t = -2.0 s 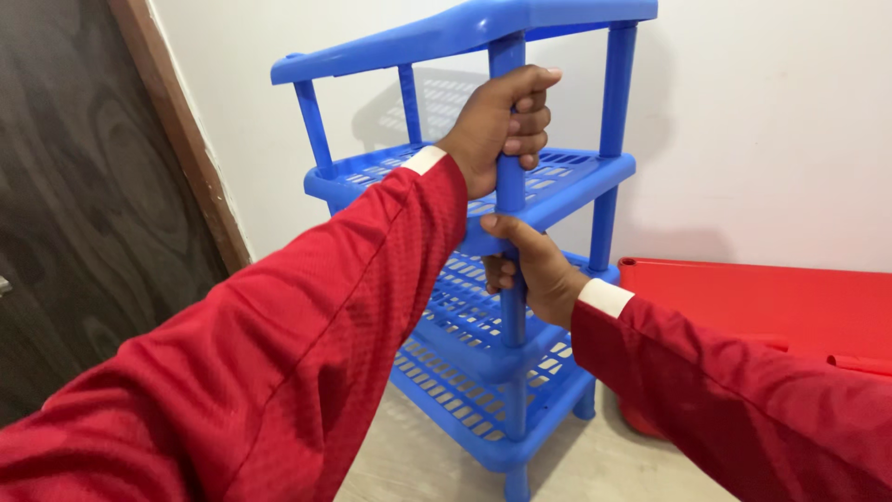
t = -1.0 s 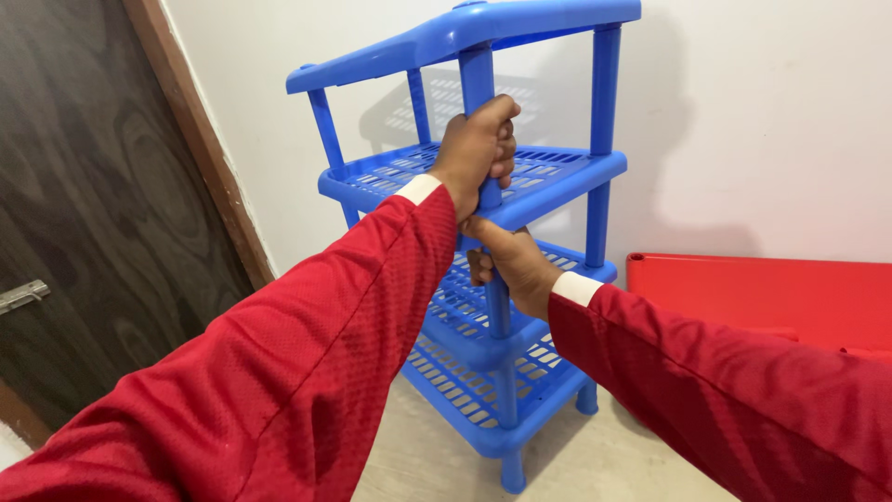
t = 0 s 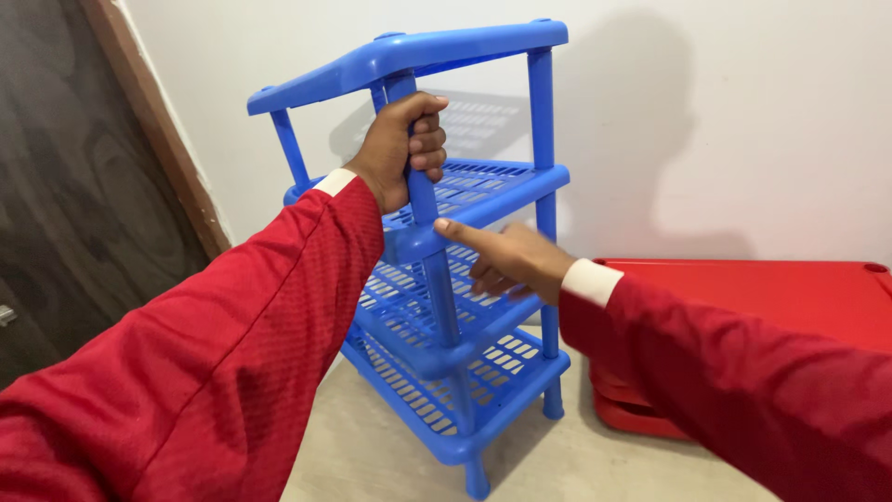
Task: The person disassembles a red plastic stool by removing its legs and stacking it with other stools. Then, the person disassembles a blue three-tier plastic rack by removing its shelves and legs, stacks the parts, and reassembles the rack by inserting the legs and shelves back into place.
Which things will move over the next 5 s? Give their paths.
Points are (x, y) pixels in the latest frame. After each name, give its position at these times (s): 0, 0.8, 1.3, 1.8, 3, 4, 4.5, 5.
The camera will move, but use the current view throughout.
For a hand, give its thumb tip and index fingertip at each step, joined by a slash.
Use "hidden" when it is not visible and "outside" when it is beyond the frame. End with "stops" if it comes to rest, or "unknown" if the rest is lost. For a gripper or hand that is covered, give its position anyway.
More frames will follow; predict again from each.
blue plastic tiered rack: (443, 293) (438, 296) (441, 295) (441, 294) (425, 294) (449, 300) (440, 302) (426, 304)
left hand: (439, 96)/(409, 126) (428, 89)/(424, 119) (432, 137)/(424, 158) (427, 98)/(424, 123) (410, 94)/(394, 139) (441, 135)/(437, 154) (410, 135)/(409, 151) (419, 141)/(414, 168)
right hand: (441, 231)/(475, 268) (408, 232)/(406, 247) (410, 239)/(408, 248) (414, 236)/(410, 245) (395, 235)/(395, 244) (426, 241)/(430, 247) (408, 247)/(414, 252) (393, 245)/(398, 249)

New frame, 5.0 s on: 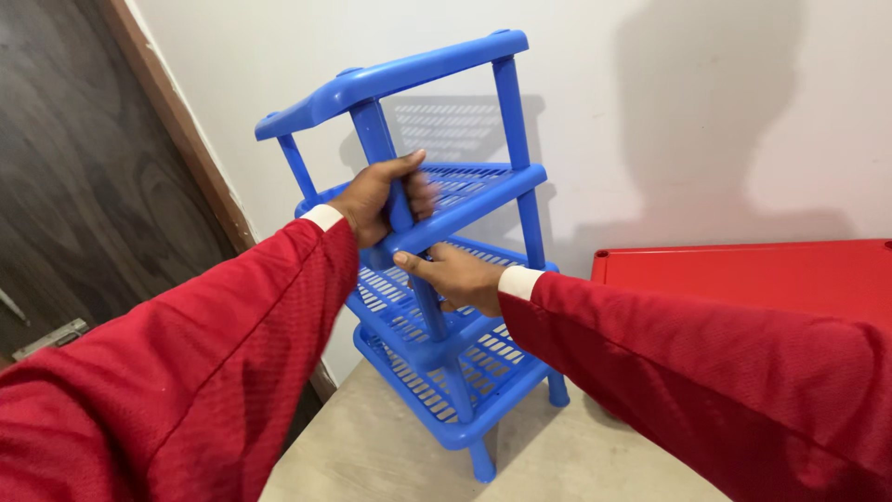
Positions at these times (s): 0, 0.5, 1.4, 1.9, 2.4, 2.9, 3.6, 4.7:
blue plastic tiered rack: (432, 307) (439, 308) (430, 305) (433, 303) (437, 303) (434, 299) (455, 299) (435, 299)
blue perforated shelf with four legs: (387, 81) (385, 71) (387, 76) (392, 73) (390, 76) (384, 75) (386, 87) (343, 84)
left hand: (415, 152)/(412, 178) (392, 154)/(401, 169) (412, 182)/(409, 196) (411, 152)/(397, 177) (391, 162)/(391, 183) (389, 219)/(360, 221) (427, 241)/(349, 257) (472, 143)/(469, 156)
right hand: (396, 253)/(405, 256) (393, 256)/(406, 262) (386, 258)/(398, 257) (389, 252)/(399, 269) (391, 254)/(405, 260) (441, 266)/(446, 255) (495, 202)/(511, 208) (426, 227)/(422, 240)

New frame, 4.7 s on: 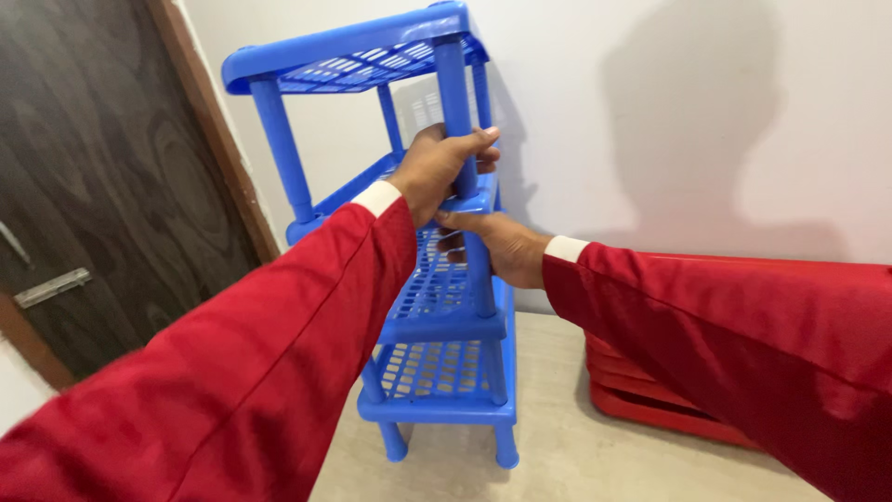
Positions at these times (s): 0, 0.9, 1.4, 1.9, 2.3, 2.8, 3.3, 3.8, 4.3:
blue plastic tiered rack: (439, 286) (454, 299) (453, 297) (450, 301) (469, 306) (455, 301) (420, 291) (415, 294) (429, 286)
blue perforated shelf with four legs: (362, 56) (367, 55) (366, 56) (365, 60) (360, 64) (364, 54) (363, 58) (333, 56) (336, 56)
left hand: (491, 130)/(486, 142) (472, 105)/(478, 129) (465, 118)/(468, 137) (475, 174)/(431, 171) (488, 210)/(431, 184) (457, 206)/(412, 209) (306, 201)/(264, 222) (399, 224)/(337, 171) (423, 221)/(421, 189)
right hand: (438, 212)/(431, 225) (440, 227)/(457, 252) (438, 225)/(453, 249) (436, 232)/(440, 250) (448, 234)/(453, 223) (496, 185)/(475, 188) (501, 166)/(497, 182) (450, 190)/(443, 212) (476, 202)/(510, 122)

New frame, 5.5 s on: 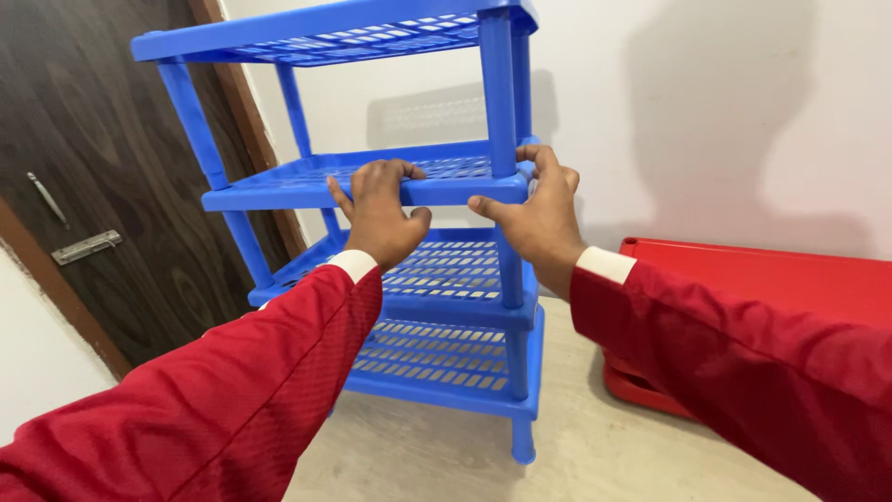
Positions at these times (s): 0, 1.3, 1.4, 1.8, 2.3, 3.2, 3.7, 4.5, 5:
blue plastic tiered rack: (425, 279) (466, 274) (479, 283) (444, 270) (465, 284) (441, 269) (437, 267) (434, 271) (424, 277)
blue perforated shelf with four legs: (355, 33) (376, 21) (376, 19) (373, 15) (365, 15) (375, 12) (378, 10) outside (378, 2)
left hand: (424, 214)/(418, 181) (518, 81)/(516, 106) (507, 80)/(503, 105) (516, 55)/(503, 88) (511, 72)/(504, 99) (517, 81)/(510, 101) (499, 105)/(501, 116) (473, 71)/(472, 97) (485, 169)/(431, 144)
right hand: (475, 203)/(517, 158) (472, 180)/(476, 199) (481, 179)/(467, 189) (469, 198)/(479, 208) (478, 189)/(464, 200) (462, 192)/(470, 199) (466, 192)/(473, 199) (462, 204)/(461, 214) (538, 147)/(473, 184)

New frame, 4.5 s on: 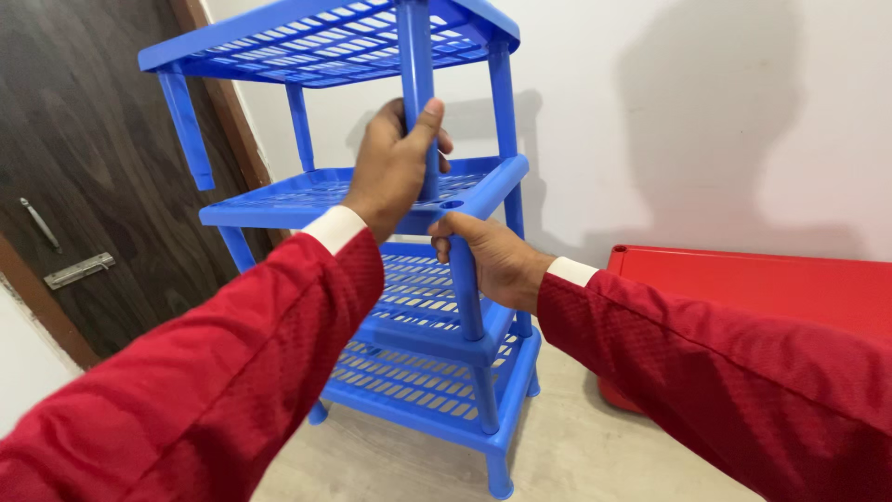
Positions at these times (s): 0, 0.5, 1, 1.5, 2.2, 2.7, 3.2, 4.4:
blue plastic tiered rack: (411, 293) (401, 300) (377, 309) (418, 304) (386, 320) (421, 314) (418, 314) (424, 324)
blue perforated shelf with four legs: (341, 36) (341, 38) (340, 58) (379, 53) (332, 71) (334, 65) (337, 64) (329, 53)
left hand: (436, 99)/(438, 123) (455, 191)/(402, 170) (479, 225)/(377, 195) (387, 237)/(317, 202) (284, 245)/(224, 248) (449, 164)/(433, 148) (436, 161)/(436, 159) (419, 107)/(421, 135)
right hand: (435, 226)/(435, 235) (504, 168)/(446, 205) (501, 171)/(499, 193) (482, 183)/(481, 196) (401, 245)/(397, 250) (455, 275)/(453, 253) (444, 283)/(448, 255) (412, 284)/(415, 288)

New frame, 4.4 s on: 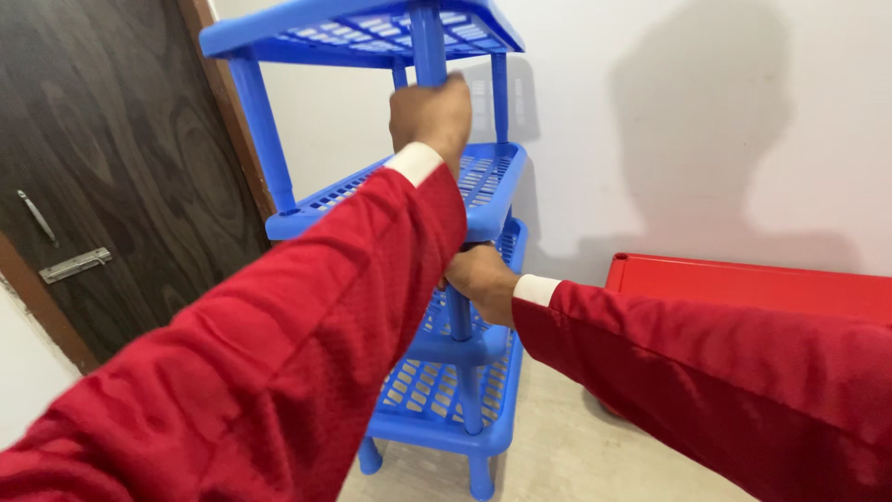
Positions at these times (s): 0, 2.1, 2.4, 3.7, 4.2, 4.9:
blue plastic tiered rack: (446, 307) (451, 279) stops
blue perforated shelf with four legs: (369, 31) (489, 4) (719, 19) outside outside outside
right hand: (437, 267)/(441, 271) outside (727, 13)/(717, 14) outside outside outside

